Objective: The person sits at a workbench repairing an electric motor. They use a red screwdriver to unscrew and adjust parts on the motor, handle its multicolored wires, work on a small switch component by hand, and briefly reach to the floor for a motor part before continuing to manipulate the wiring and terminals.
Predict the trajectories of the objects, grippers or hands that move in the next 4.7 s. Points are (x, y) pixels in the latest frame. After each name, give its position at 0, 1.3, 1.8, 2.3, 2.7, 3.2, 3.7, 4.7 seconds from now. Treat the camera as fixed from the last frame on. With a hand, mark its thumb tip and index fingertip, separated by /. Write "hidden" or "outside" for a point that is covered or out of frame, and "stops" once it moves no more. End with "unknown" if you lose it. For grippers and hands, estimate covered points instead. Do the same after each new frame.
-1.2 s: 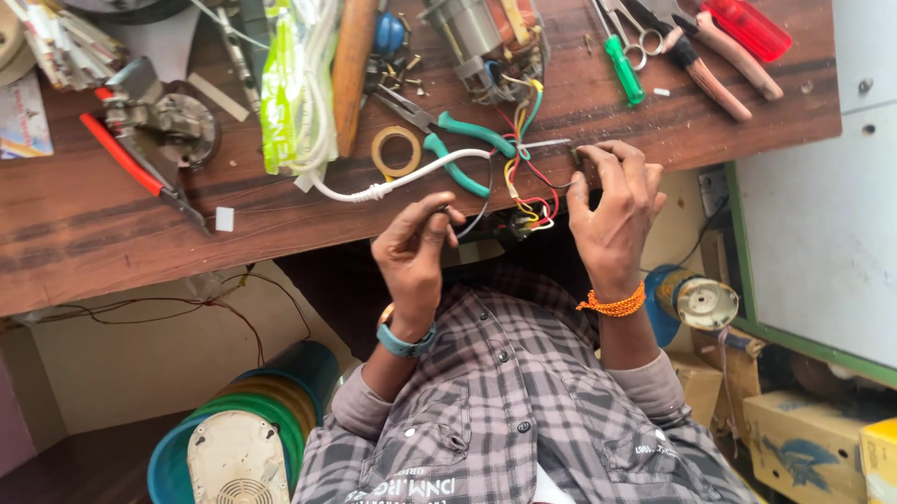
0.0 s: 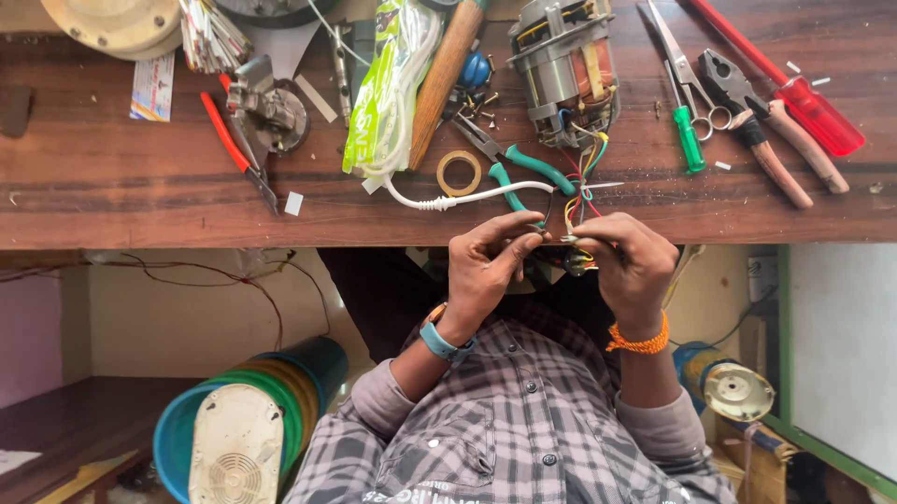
small dark switch component: (570, 239) (562, 226) (560, 227) (567, 227) (574, 224) (585, 218) (603, 208) (594, 224)
white power cord with thin leads: (479, 196) (485, 199) (488, 198) (491, 201) (495, 200) (497, 197) stops
left hand: (535, 239)/(538, 218) (542, 236)/(543, 226) (540, 232)/(538, 222) (545, 232)/(540, 224) (549, 232)/(546, 223) (552, 221)/(551, 210) (569, 224)/(571, 211) (576, 227)/(580, 226)
right hand: (577, 234)/(585, 230) (566, 216)/(568, 224) (561, 217)/(568, 221) (566, 218)/(576, 225) (570, 217)/(582, 225) (585, 219)/(589, 215) (615, 208)/(601, 210) (596, 223)/(595, 225)

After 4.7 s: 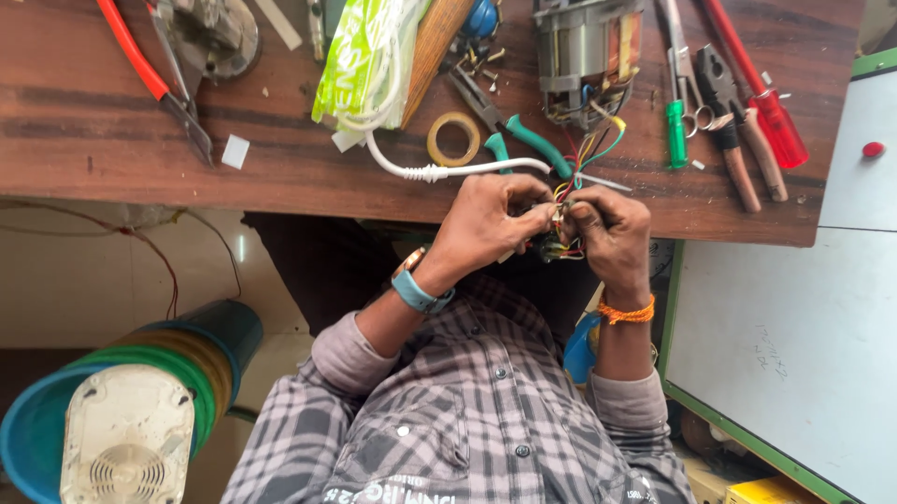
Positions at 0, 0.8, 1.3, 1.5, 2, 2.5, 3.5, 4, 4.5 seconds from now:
small dark switch component: (565, 206) (568, 208) (625, 218) (632, 206) (590, 207) (582, 204) (549, 216) stops
white power cord with thin leads: (479, 168) (482, 168) (476, 170) (474, 170) (428, 172) (423, 172) (468, 172) stops
left hand: (553, 209)/(554, 207) (557, 212)/(558, 201) (552, 199)/(554, 198) (553, 204)/(556, 206) (522, 179)/(533, 186) (515, 189)/(523, 190) (533, 213)/(541, 210) (539, 213)/(546, 208) (538, 214)/(539, 204)
right hand: (570, 205)/(564, 206) (575, 205)/(569, 208) (643, 215)/(615, 233) (650, 205)/(622, 226) (601, 207)/(612, 186) (571, 194)/(572, 184) (560, 215)/(559, 207) (563, 214)/(563, 207) (556, 216)/(558, 204)

